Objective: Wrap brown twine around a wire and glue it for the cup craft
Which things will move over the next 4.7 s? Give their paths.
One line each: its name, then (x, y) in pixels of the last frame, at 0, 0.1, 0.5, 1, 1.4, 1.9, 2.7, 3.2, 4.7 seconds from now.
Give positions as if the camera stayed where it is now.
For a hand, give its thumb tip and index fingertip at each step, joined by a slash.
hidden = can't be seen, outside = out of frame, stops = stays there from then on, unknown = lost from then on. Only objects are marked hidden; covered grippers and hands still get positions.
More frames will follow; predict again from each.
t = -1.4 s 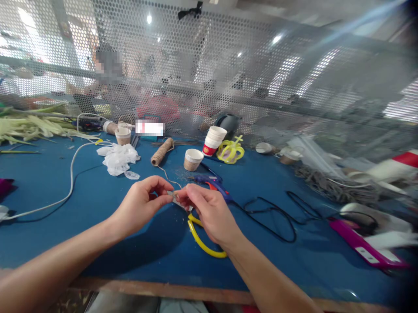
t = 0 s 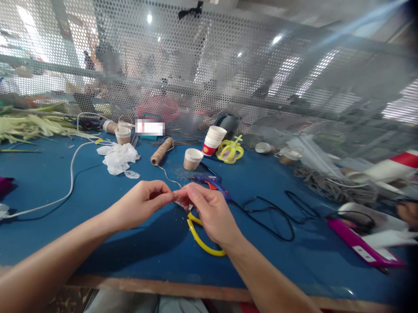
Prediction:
left hand: (174, 196)/(169, 204) (174, 193)/(169, 203) (172, 192)/(167, 198) (171, 193)/(165, 196) (172, 195)/(165, 196) (177, 195)/(176, 204) (173, 194)/(171, 204) (179, 196)/(176, 210) (170, 191)/(170, 197)
right hand: (186, 185)/(171, 194) (187, 185)/(171, 192) (189, 181)/(172, 189) (188, 181)/(170, 189) (175, 195)/(171, 192) (181, 188)/(180, 192) (181, 189)/(176, 186) (183, 187)/(183, 191) (187, 183)/(177, 183)

